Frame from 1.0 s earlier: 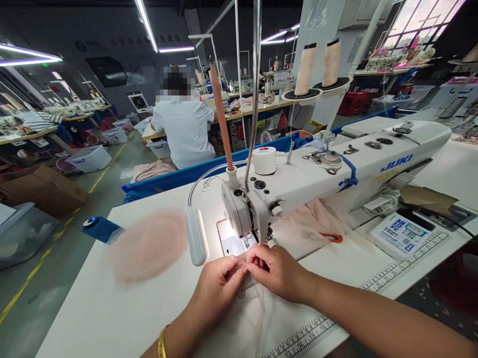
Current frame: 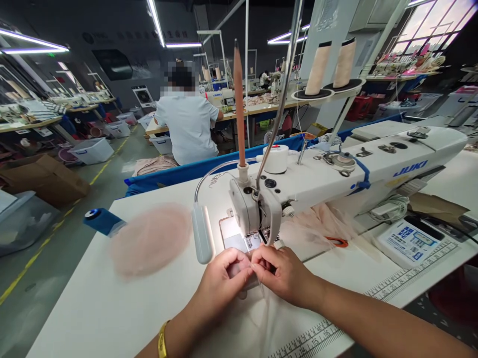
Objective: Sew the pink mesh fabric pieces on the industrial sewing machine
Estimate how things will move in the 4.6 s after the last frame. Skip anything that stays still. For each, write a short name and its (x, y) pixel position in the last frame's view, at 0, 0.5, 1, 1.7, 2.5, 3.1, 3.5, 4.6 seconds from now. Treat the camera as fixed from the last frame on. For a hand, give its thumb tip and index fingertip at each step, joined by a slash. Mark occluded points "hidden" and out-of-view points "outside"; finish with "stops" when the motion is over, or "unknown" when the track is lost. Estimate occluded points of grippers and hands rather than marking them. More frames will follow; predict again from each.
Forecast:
sheer pink mesh piece: (252, 306) (250, 307) (254, 297) (255, 278) (249, 270) (248, 263) (246, 253) (254, 262)
left hand: (254, 267)/(247, 272) (253, 268)/(245, 275) (243, 261)/(247, 261) (243, 260)/(253, 261) (241, 255)/(249, 255) (235, 272)/(240, 280) (242, 257)/(244, 268) (246, 277)/(256, 291)
right hand: (256, 263)/(260, 272) (255, 264)/(260, 272) (259, 256)/(259, 260) (266, 254)/(260, 262) (267, 250)/(260, 256) (260, 261)/(258, 269) (259, 245)/(259, 258) (273, 267)/(273, 277)

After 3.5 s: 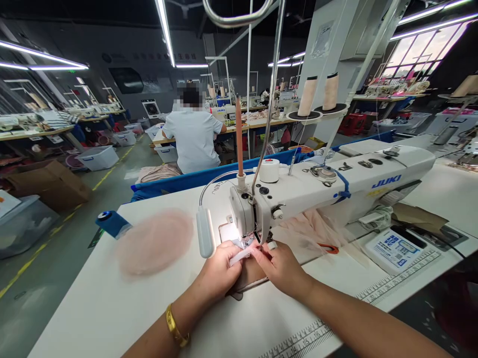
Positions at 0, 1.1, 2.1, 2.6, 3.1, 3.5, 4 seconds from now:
sheer pink mesh piece: (243, 255) (250, 264) (250, 263) (250, 260) (248, 257) (249, 256) (239, 263)
left hand: (240, 259)/(241, 270) (243, 277)/(251, 291) (235, 273)/(246, 280) (237, 271)/(245, 281) (242, 259)/(247, 265) (243, 260)/(247, 261) (233, 254)/(232, 262)
right hand: (255, 247)/(255, 259) (269, 270)/(268, 279) (268, 262)/(257, 265) (266, 259)/(254, 261) (267, 253)/(254, 251) (267, 255)/(255, 256) (265, 266)/(251, 268)

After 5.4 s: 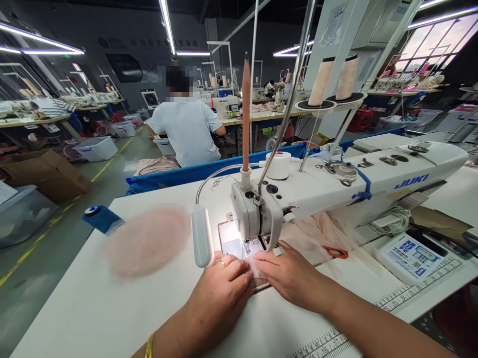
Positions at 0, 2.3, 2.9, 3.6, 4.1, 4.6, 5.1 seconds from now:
sheer pink mesh piece: (251, 265) (238, 244) outside (136, 253) hidden hidden hidden
sheer pink mesh piece: hidden hidden hidden hidden hidden (255, 306) (264, 319)
left hand: (246, 279)/(255, 284) (242, 221)/(239, 218) (183, 323)/(186, 328) (103, 231)/(115, 230) unknown
right hand: (267, 268)/(260, 272) (270, 260)/(252, 254) (203, 354)/(174, 293) (161, 216)/(162, 221) unknown

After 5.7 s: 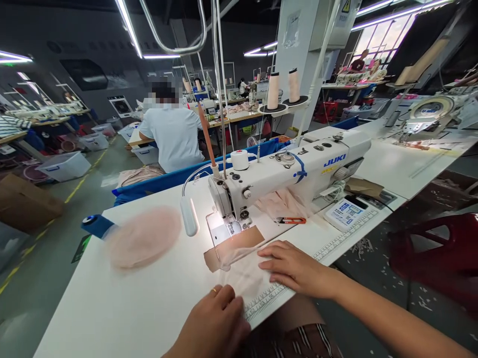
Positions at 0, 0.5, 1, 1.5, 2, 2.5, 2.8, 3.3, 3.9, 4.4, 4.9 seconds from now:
sheer pink mesh piece: (245, 273) (233, 299) (243, 274) (240, 274) (241, 274) (240, 274) (240, 273) (240, 277) (239, 275) stops
left hand: (242, 323)/(243, 320) (216, 273)/(218, 277) (228, 254)/(225, 255) (233, 243)/(227, 254) (233, 243)/(234, 253) (232, 241)/(232, 251) (233, 242)/(232, 247) (236, 246)/(230, 250) (236, 245)/(231, 249) (233, 243)/(233, 251) (234, 241)/(237, 249)
right hand: (270, 280)/(260, 270) (248, 286)/(239, 286) (254, 247)/(250, 251) (236, 243)/(238, 248) (235, 240)/(237, 244) (235, 242)/(235, 243) (235, 240)/(237, 245) (236, 244)/(237, 248) (237, 244)/(239, 249) (235, 243)/(237, 245) (236, 242)/(235, 245)

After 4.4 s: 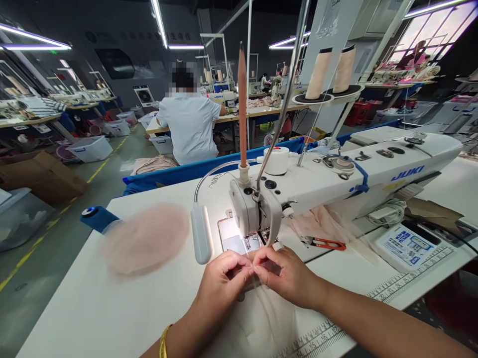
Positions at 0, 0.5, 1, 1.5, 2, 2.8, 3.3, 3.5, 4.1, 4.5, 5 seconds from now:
sheer pink mesh piece: (261, 314) (261, 313) (262, 314) (261, 317) (260, 316) (259, 315) (261, 314) (261, 314) (259, 315) (261, 318) (271, 329)
left hand: (252, 267)/(251, 276) (254, 266)/(257, 275) (256, 270)/(255, 271) (254, 268)/(247, 274) (253, 268)/(249, 274) (254, 265)/(251, 275) (253, 265)/(254, 273) (254, 263)/(253, 272) (252, 264)/(251, 276) (244, 268)/(252, 276) (264, 284)/(251, 304)
right hand: (256, 267)/(257, 270) (256, 267)/(255, 270) (257, 264)/(259, 272) (257, 261)/(259, 272) (258, 263)/(260, 273) (255, 266)/(251, 264) (256, 264)/(254, 265) (256, 262)/(257, 268) (257, 262)/(259, 270) (266, 273)/(259, 281) (269, 275)/(271, 286)

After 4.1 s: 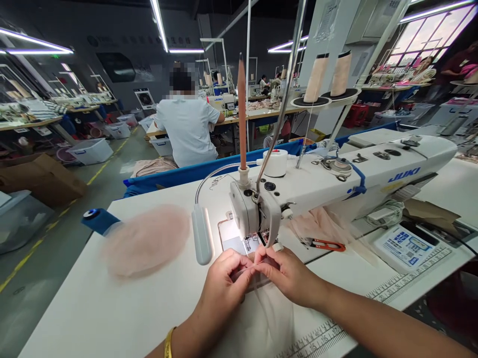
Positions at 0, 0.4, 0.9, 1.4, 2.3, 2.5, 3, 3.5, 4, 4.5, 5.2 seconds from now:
sheer pink mesh piece: (260, 316) (262, 319) (271, 330) (263, 308) (265, 300) (266, 300) (264, 299) (256, 269) (254, 252) (253, 259) (258, 275)
left hand: (252, 265)/(251, 277) (245, 269)/(252, 278) (264, 285)/(252, 305) (249, 265)/(255, 273) (247, 265)/(252, 269) (246, 264)/(251, 268) (245, 264)/(252, 262) (239, 283)/(245, 289) (241, 261)/(245, 269) (253, 267)/(250, 282) (249, 274)/(258, 283)
right hand: (257, 263)/(259, 271) (266, 274)/(259, 282) (270, 276)/(271, 287) (258, 249)/(255, 253) (265, 252)/(253, 253) (262, 249)/(253, 252) (265, 252)/(254, 253) (268, 269)/(271, 279) (264, 248)/(257, 251) (263, 256)/(267, 269) (270, 284)/(261, 285)

